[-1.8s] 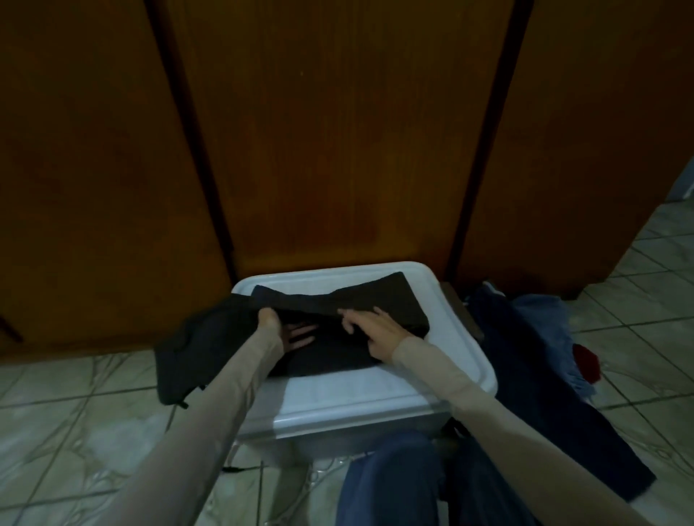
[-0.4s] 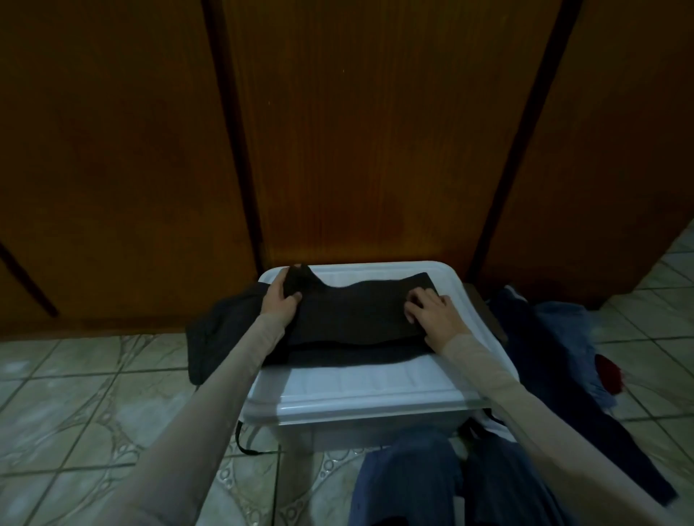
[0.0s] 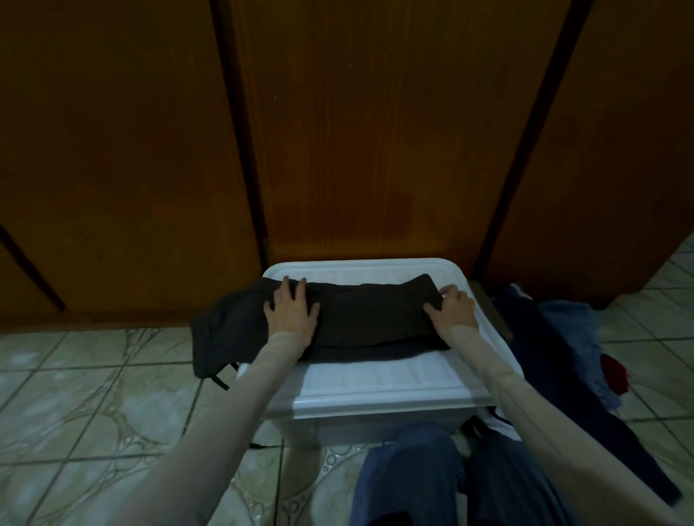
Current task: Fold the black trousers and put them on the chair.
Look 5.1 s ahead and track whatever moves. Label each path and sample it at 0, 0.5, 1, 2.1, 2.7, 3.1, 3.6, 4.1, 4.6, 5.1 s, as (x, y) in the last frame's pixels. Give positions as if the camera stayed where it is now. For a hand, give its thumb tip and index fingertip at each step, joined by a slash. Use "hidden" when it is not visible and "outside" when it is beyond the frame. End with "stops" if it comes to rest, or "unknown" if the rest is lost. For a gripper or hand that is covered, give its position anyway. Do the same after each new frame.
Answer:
black trousers: (331, 321) (370, 320) (416, 326) (410, 318) (376, 318) (379, 318) (385, 320) (375, 334) (369, 338) (369, 341)
left hand: (315, 301)/(300, 272) (370, 321)/(373, 297) (399, 305)/(408, 307) (384, 299)/(379, 305) (283, 301)/(271, 308) (300, 302)/(287, 269) (369, 356)/(375, 315) (343, 337)/(337, 294) (323, 319)/(327, 284) (335, 392)/(343, 337)
right hand: (426, 301)/(438, 291) (463, 298)/(473, 289) (488, 267)/(498, 265) (508, 274)/(518, 271) (420, 319)/(444, 300) (419, 316)/(441, 293) (411, 317)/(424, 294) (423, 333)/(430, 323) (414, 361)/(419, 362) (426, 374)/(395, 339)

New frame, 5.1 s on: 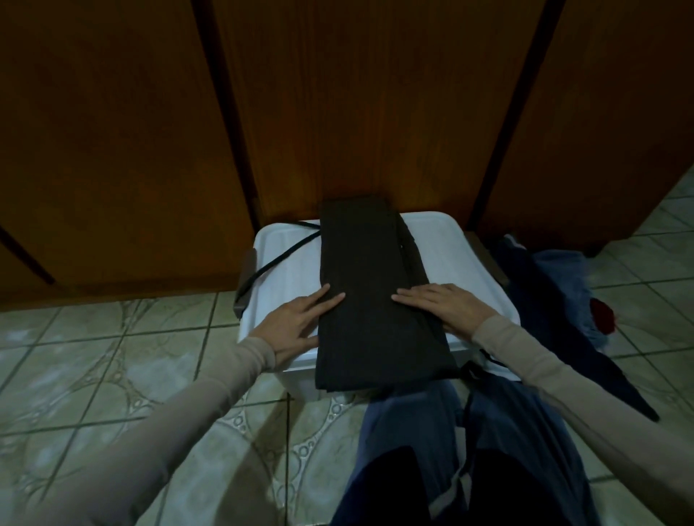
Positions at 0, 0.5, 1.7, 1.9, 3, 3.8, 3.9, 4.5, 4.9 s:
black trousers: (369, 293) (370, 263) (369, 258) (372, 254) (370, 261) (367, 272) (367, 272) (372, 270) (389, 256)
left hand: (338, 341)/(342, 291) (322, 285)/(321, 305) (326, 276)/(335, 257) (332, 270)/(333, 269) (362, 252)/(354, 223) (361, 253)/(360, 232) (358, 250)/(352, 230) (345, 254)/(312, 243) (358, 235)/(328, 218)
right hand: (425, 323)/(394, 290) (414, 271)/(417, 291) (423, 285)/(407, 253) (423, 284)/(408, 259) (381, 244)/(386, 214) (371, 252)/(378, 233) (373, 251)/(387, 232) (394, 248)/(422, 241) (414, 232)/(446, 215)

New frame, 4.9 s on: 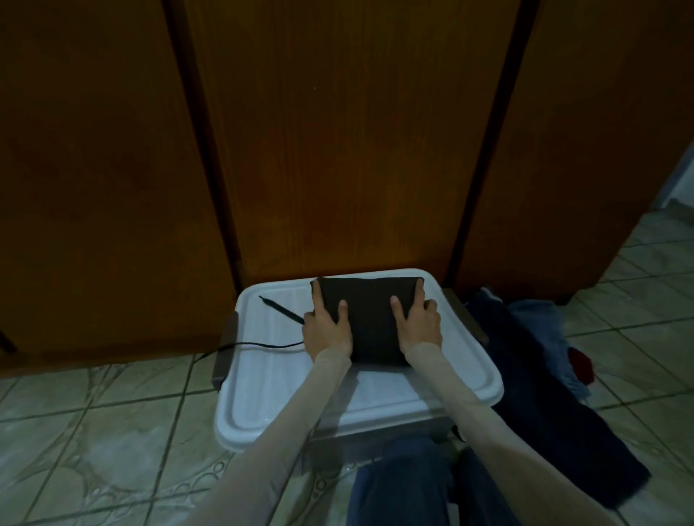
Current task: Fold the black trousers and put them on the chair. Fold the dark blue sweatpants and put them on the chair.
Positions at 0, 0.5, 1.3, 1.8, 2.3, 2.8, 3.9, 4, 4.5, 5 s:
black trousers: (371, 319) (489, 283) hidden hidden hidden hidden outside hidden hidden hidden
dark blue sweatpants: (542, 396) (542, 396) (542, 396) (542, 396) (542, 396) (542, 396) (542, 396) (542, 396) (524, 363) (522, 361)
left hand: (340, 299)/(310, 282) (456, 253)/(426, 225) outside unknown
right hand: (394, 295)/(424, 277) (529, 263)/(572, 246) unknown

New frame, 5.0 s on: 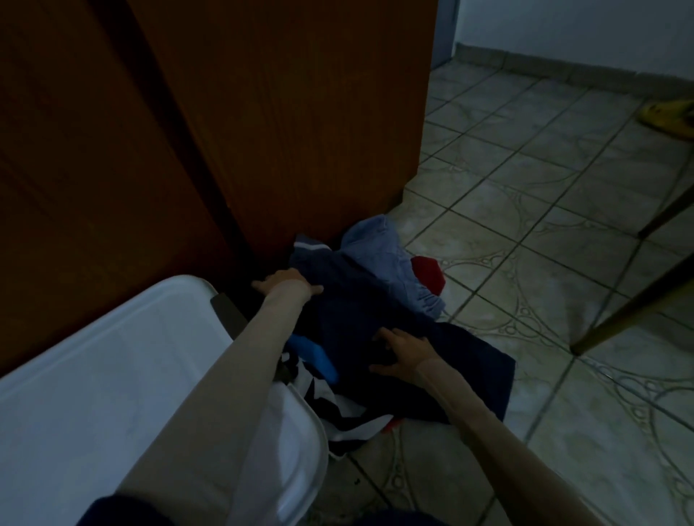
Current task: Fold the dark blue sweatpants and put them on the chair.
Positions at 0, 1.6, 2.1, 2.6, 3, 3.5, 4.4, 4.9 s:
left hand: (309, 290)/(288, 283) outside outside outside outside outside outside outside
right hand: (369, 367)/(375, 337) (46, 476)/(24, 450) (123, 508)/(122, 446) (19, 314)/(30, 287) (72, 449)/(79, 359) outside/(80, 468) outside (171, 509)/(142, 481)

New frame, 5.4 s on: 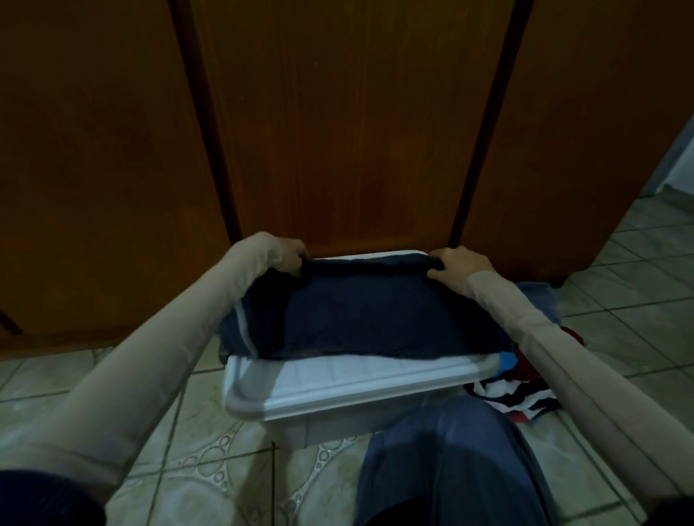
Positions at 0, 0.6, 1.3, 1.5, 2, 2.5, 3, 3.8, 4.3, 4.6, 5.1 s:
dark blue sweatpants: (369, 309) (367, 299) (369, 308) (371, 304) (378, 311) (383, 333) (370, 345) (362, 352) (364, 356) (365, 355) (356, 306)
left hand: (300, 275)/(307, 270) (311, 264)/(302, 262) (365, 296)/(361, 271) (368, 305)/(359, 271) (350, 330)/(354, 285) (327, 316)/(344, 291) (310, 317)/(313, 290) (305, 325)/(320, 327) (316, 384)/(327, 346) (324, 421)/(337, 352) (313, 309)/(309, 327)
right hand: (425, 266)/(425, 251) (424, 263)/(424, 245) (376, 287)/(376, 263) (378, 288)/(387, 262) (400, 288)/(407, 268) (419, 324)/(429, 306) (402, 317)/(413, 320) (418, 332)/(409, 333) (423, 360)/(409, 343) (423, 360)/(410, 339) (407, 324)/(403, 318)

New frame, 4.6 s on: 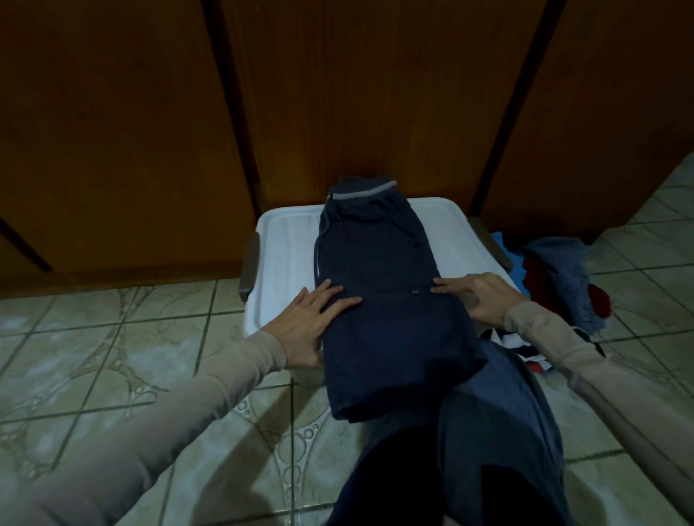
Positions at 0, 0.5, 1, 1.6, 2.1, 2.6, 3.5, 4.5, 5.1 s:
dark blue sweatpants: (385, 298) (377, 250) (376, 251) (380, 253) (375, 253) (375, 242) (384, 245) (383, 253) (382, 250)
left hand: (344, 357)/(357, 295) (333, 251)/(328, 270) (331, 255)/(320, 275) (322, 237)/(317, 246) (318, 259)/(334, 228) (334, 265)/(330, 255) (322, 230)/(323, 255) (381, 234)/(377, 209) (380, 229)/(379, 209)
right hand: (445, 305)/(432, 286) (430, 270)/(425, 265) (426, 259)/(438, 281) (426, 253)/(438, 256) (442, 259)/(414, 239) (439, 263)/(424, 254) (444, 232)/(448, 245) (385, 235)/(391, 211) (385, 230)/(389, 210)

